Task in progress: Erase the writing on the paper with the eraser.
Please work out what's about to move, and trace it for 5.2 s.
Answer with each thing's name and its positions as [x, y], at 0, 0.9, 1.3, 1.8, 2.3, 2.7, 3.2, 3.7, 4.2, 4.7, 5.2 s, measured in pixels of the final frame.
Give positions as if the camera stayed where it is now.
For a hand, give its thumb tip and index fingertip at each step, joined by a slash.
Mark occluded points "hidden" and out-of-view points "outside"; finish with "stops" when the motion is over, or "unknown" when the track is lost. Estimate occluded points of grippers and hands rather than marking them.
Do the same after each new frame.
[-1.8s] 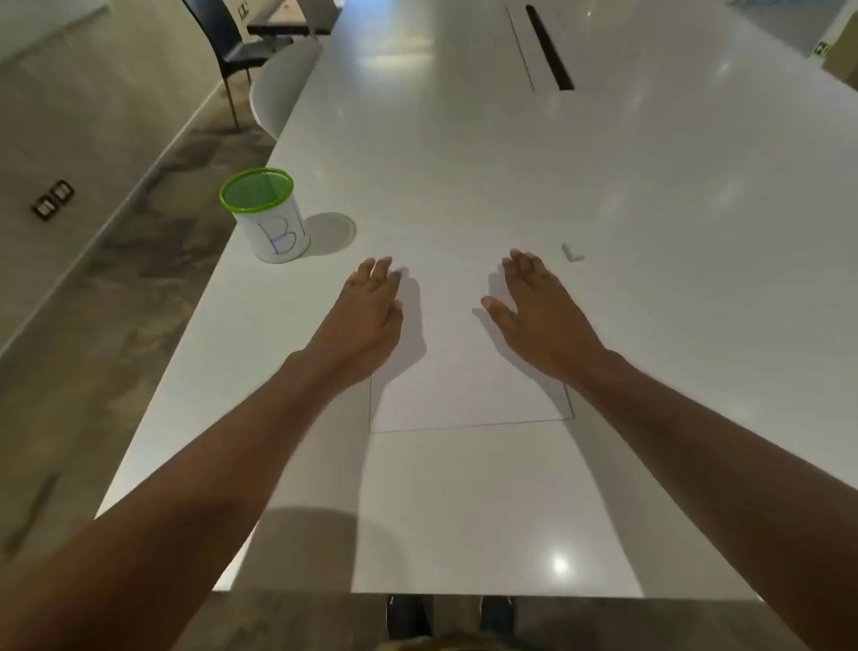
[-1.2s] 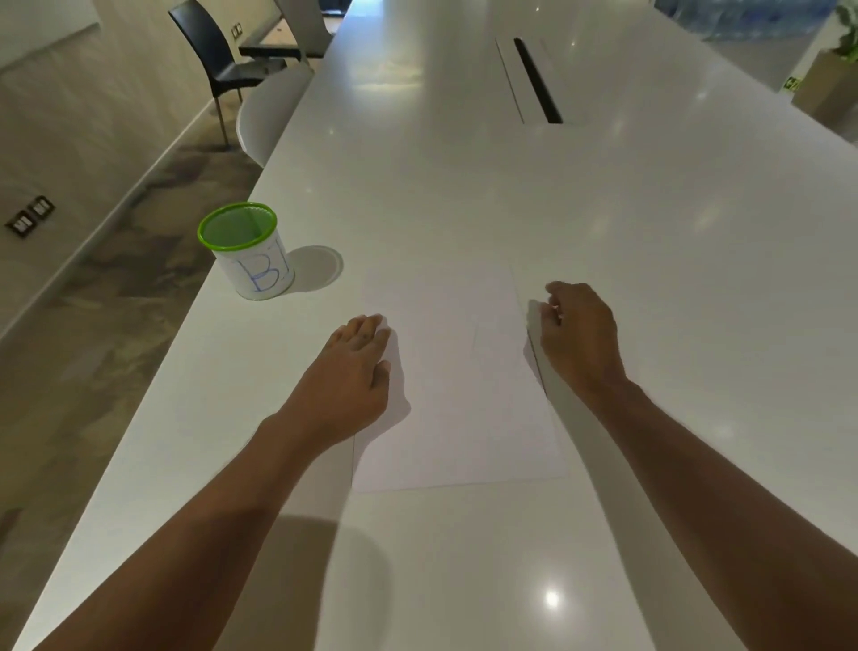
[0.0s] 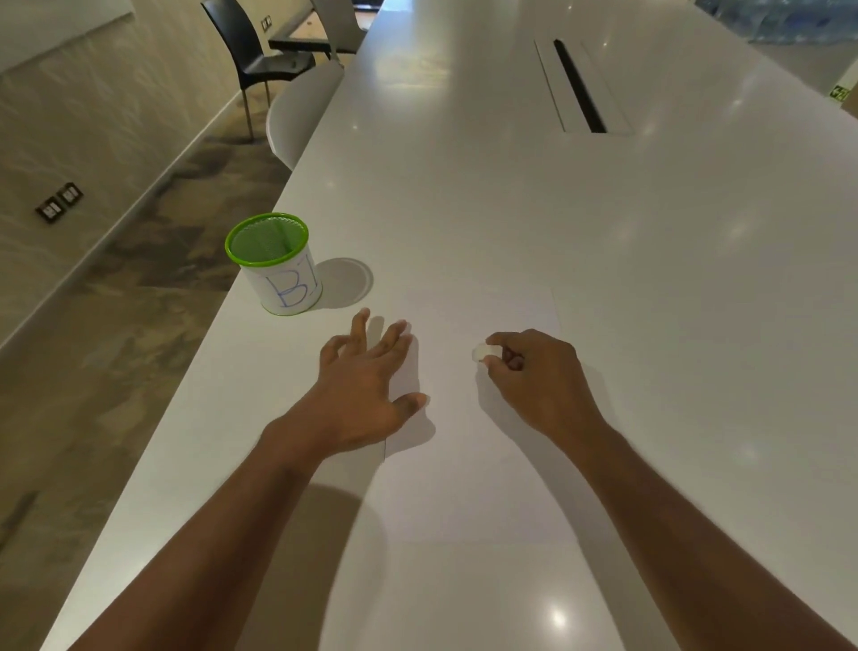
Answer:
small white eraser: [489, 352] [449, 325] [456, 318] [460, 327] [459, 329] [471, 342] [506, 331] [483, 346] [452, 353] [473, 352] [450, 364]
right hand: [491, 356]/[485, 346] [456, 325]/[456, 330] [467, 318]/[464, 321] [468, 332]/[470, 347] [469, 335]/[469, 347] [481, 345]/[486, 361] [515, 335]/[524, 352] [489, 351]/[497, 364] [461, 357]/[468, 374] [483, 353]/[499, 373] [460, 367]/[478, 386]

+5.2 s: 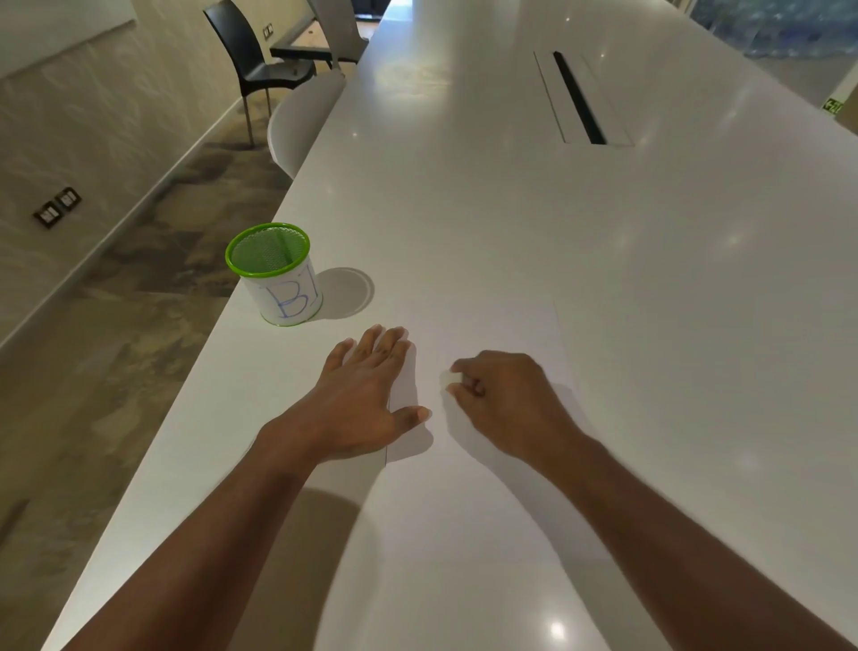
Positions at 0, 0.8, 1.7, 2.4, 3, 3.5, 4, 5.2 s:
small white eraser: [452, 378] [504, 359] [463, 395] [453, 403] [472, 382] [519, 355] [522, 361] [527, 377]
left hand: [426, 404]/[406, 330] [442, 414]/[451, 346] [442, 415]/[449, 347] [418, 432]/[416, 343] [418, 433]/[416, 345] [419, 433]/[417, 344] [427, 423]/[436, 341] [458, 398]/[479, 355]
right hand: [461, 381]/[480, 400] [510, 361]/[522, 383] [473, 401]/[485, 417] [460, 407]/[472, 425] [477, 385]/[488, 404] [525, 357]/[533, 376] [524, 361]/[533, 381] [532, 376]/[557, 402]

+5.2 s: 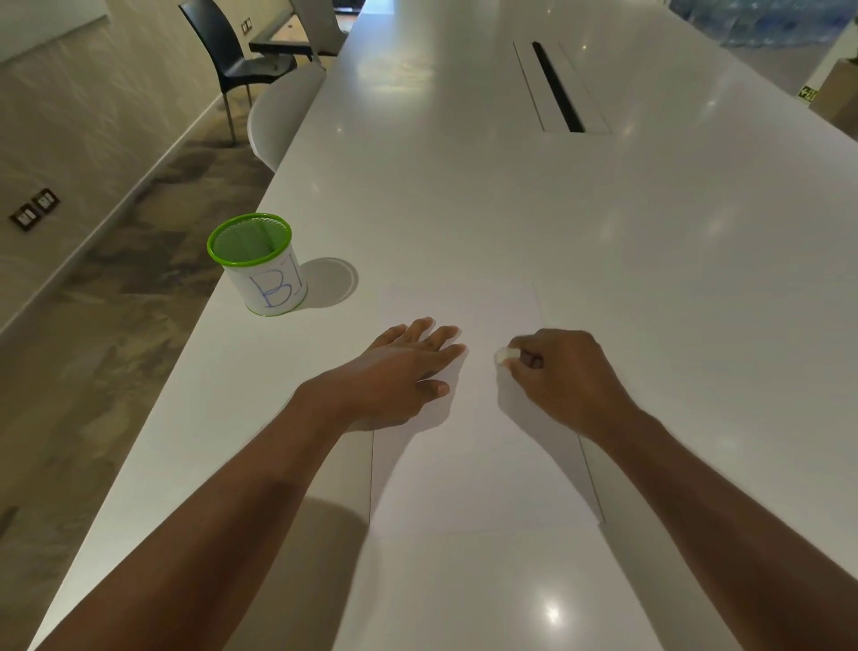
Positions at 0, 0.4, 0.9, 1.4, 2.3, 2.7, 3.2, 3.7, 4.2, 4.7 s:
small white eraser: [508, 356] [507, 351] [477, 400] [496, 381] [474, 399] [493, 394] [494, 395] [441, 396] [406, 417] [407, 437]
left hand: [443, 380]/[463, 338] [443, 379]/[463, 337] [444, 379]/[464, 337] [442, 380]/[463, 338] [443, 380]/[462, 338] [443, 381]/[462, 339] [390, 451]/[398, 360] stops
right hand: [513, 355]/[537, 378] [511, 351]/[526, 374] [487, 401]/[508, 422] [503, 381]/[519, 403] [476, 406]/[491, 423] [498, 395]/[511, 420] [497, 395]/[507, 418] [447, 400]/[456, 419] [410, 422]/[421, 442] [411, 441]/[422, 460]

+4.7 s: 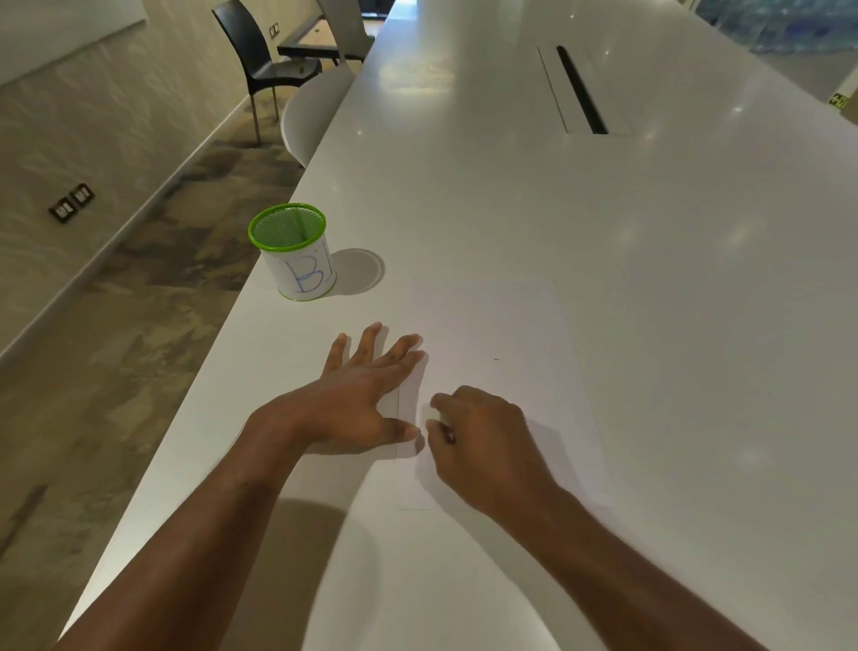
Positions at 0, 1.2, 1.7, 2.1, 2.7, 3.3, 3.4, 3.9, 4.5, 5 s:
small white eraser: [432, 415] [462, 406] [455, 436] [499, 399] [542, 353] [549, 347] [526, 360] [471, 380] [514, 309] [486, 330]
right hand: [436, 419]/[446, 437] [471, 412]/[470, 422] [461, 445]/[469, 463] [507, 410]/[510, 422] [551, 361]/[558, 374] [559, 350]/[558, 363] [537, 366]/[538, 377] [481, 390]/[484, 400] [524, 314]/[525, 327] [499, 335]/[503, 348]

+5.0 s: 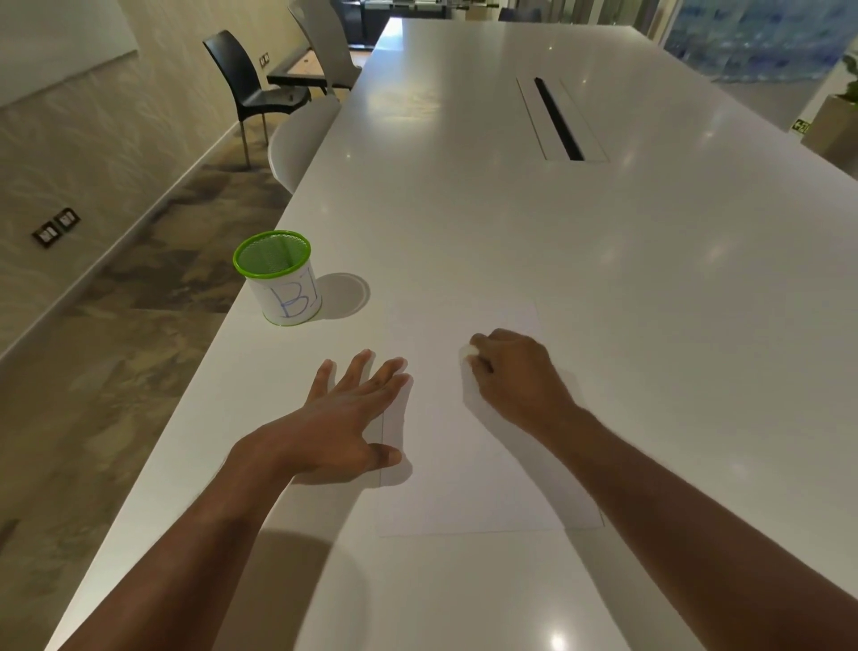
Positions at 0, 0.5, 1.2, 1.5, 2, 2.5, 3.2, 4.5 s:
small white eraser: [469, 352] [478, 417] [496, 430] [518, 417] [506, 428] [488, 442] [486, 401] [469, 452]
left hand: [397, 449]/[405, 367] [398, 449]/[406, 366] [396, 452]/[405, 369] [396, 451]/[404, 367] [428, 469]/[431, 381] [429, 486]/[426, 396] stops
right hand: [481, 357]/[485, 369] [491, 426]/[493, 434] [504, 437]/[507, 449] [523, 421]/[532, 442] [506, 433]/[502, 425] [491, 445]/[496, 461] [496, 403]/[500, 421] [480, 462]/[476, 467]

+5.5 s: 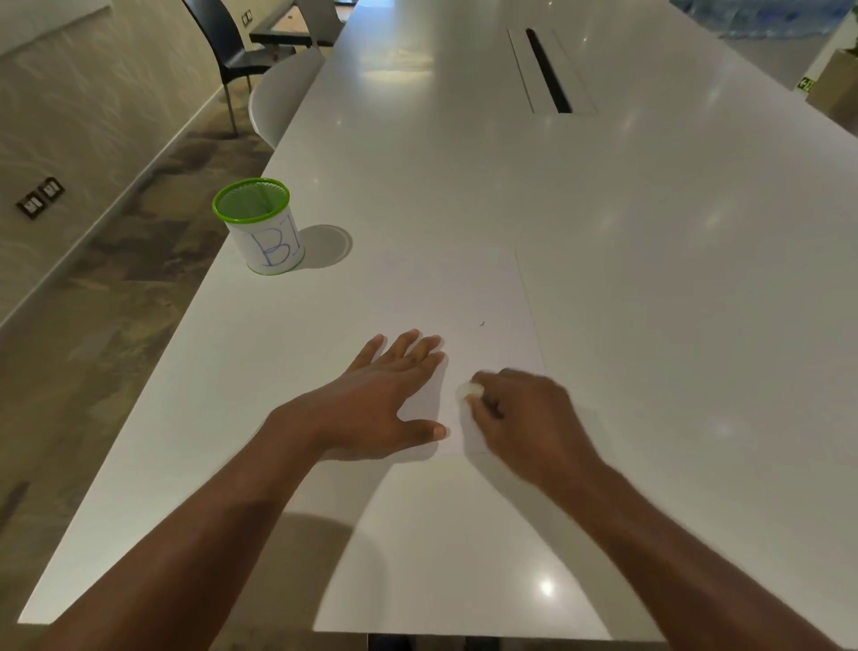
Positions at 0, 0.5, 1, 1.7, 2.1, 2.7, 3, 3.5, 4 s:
small white eraser: [472, 391] [503, 361] [447, 396] [523, 337] [519, 333] [527, 316] [529, 315] [495, 392] [497, 403]
left hand: [446, 424]/[442, 344] [445, 425]/[442, 344] [448, 423]/[444, 345] [446, 424]/[443, 344] [447, 424]/[443, 343] [446, 425]/[443, 344] [446, 425]/[443, 345] [446, 425]/[443, 346] [493, 441]/[485, 347]
right hand: [479, 398]/[483, 412] [516, 361]/[525, 381] [455, 404]/[458, 419] [533, 339]/[542, 358] [530, 338]/[541, 355] [536, 317]/[540, 334] [541, 316]/[544, 332] [505, 401]/[519, 416] [500, 410]/[502, 420]

